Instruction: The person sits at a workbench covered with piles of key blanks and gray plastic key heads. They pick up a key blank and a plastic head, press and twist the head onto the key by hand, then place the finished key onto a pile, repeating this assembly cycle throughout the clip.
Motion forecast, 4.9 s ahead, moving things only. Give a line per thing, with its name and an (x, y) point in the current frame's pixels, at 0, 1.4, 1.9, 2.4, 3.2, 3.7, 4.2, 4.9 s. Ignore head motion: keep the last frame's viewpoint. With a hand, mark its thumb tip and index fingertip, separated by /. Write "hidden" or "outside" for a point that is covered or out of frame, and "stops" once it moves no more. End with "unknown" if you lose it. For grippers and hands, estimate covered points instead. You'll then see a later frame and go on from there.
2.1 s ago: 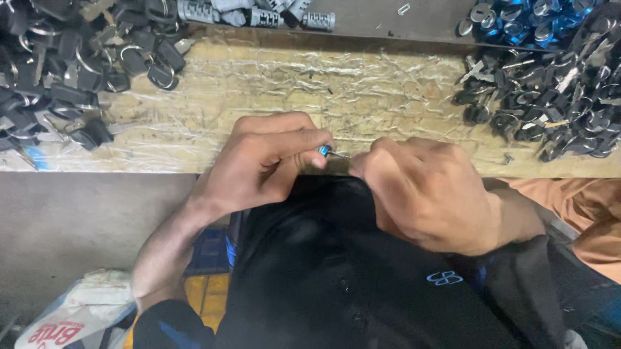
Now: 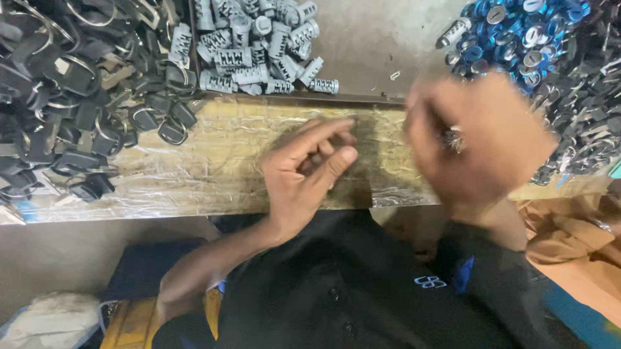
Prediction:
left hand: (352, 157)/(353, 134) (321, 147)/(321, 146) (324, 141)/(321, 142) (331, 146)/(330, 148) (348, 168)/(350, 165) (325, 144)/(325, 144) (313, 145)/(320, 148) (341, 173)/(349, 168)

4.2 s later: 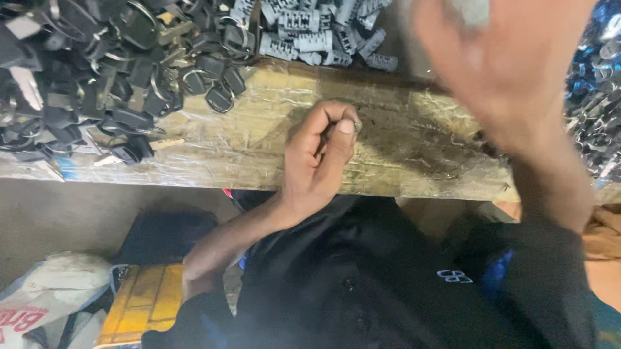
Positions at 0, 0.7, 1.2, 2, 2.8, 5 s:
gray lock cylinder: hidden hidden hidden (432, 136) (402, 153) (370, 127)
tiny metal lock part: hidden (390, 161) (382, 139) hidden hidden hidden
left hand: (353, 127)/(360, 130) (381, 158)/(388, 154) (376, 148)/(382, 146) (381, 141)/(392, 150) (399, 148)/(394, 154) (369, 131)/(366, 124)
right hand: (416, 74)/(424, 72) (391, 165)/(407, 164) (385, 153)/(388, 138) (434, 131)/(448, 115) (398, 161)/(415, 147) (517, 17)/(513, 28)

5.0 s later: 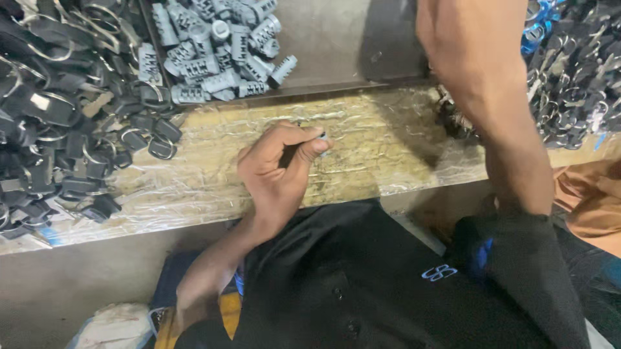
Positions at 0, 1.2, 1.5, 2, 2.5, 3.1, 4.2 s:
gray lock cylinder: (321, 138) (313, 159) (312, 157) (337, 147) (329, 144) (330, 143) (341, 149)
blue metal lock cap: hidden (322, 159) (322, 155) (348, 146) (341, 142) (343, 141) (353, 150)
black-headed keys on a ring: hidden (483, 144) (458, 158) (405, 142) (413, 133) (413, 135) (381, 162)
left hand: (322, 141)/(316, 135) (324, 161)/(320, 150) (328, 157)/(320, 142) (353, 152)/(351, 136) (346, 146)/(343, 135) (349, 146)/(346, 132) (355, 163)/(354, 145)
right hand: (435, 2)/(434, 12) (457, 135)/(486, 122) (447, 160)/(468, 150) (392, 157)/(415, 139) (415, 142)/(424, 136) (406, 143)/(422, 133) (384, 157)/(404, 156)

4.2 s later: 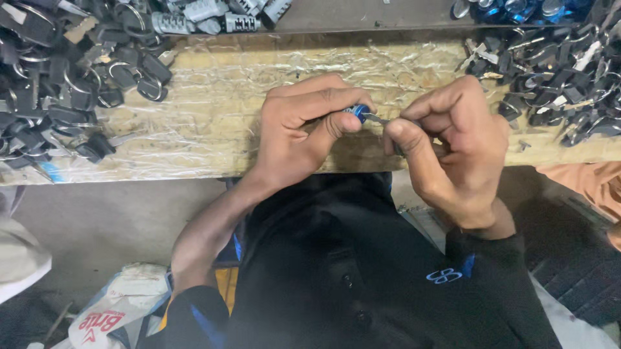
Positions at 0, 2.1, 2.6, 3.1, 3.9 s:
left hand: (363, 128)/(364, 108) (328, 110)/(330, 103) (316, 93)/(317, 89) (319, 87)/(318, 89) (354, 118)/(347, 116)
right hand: (394, 121)/(418, 121) (366, 81)/(362, 70) unknown

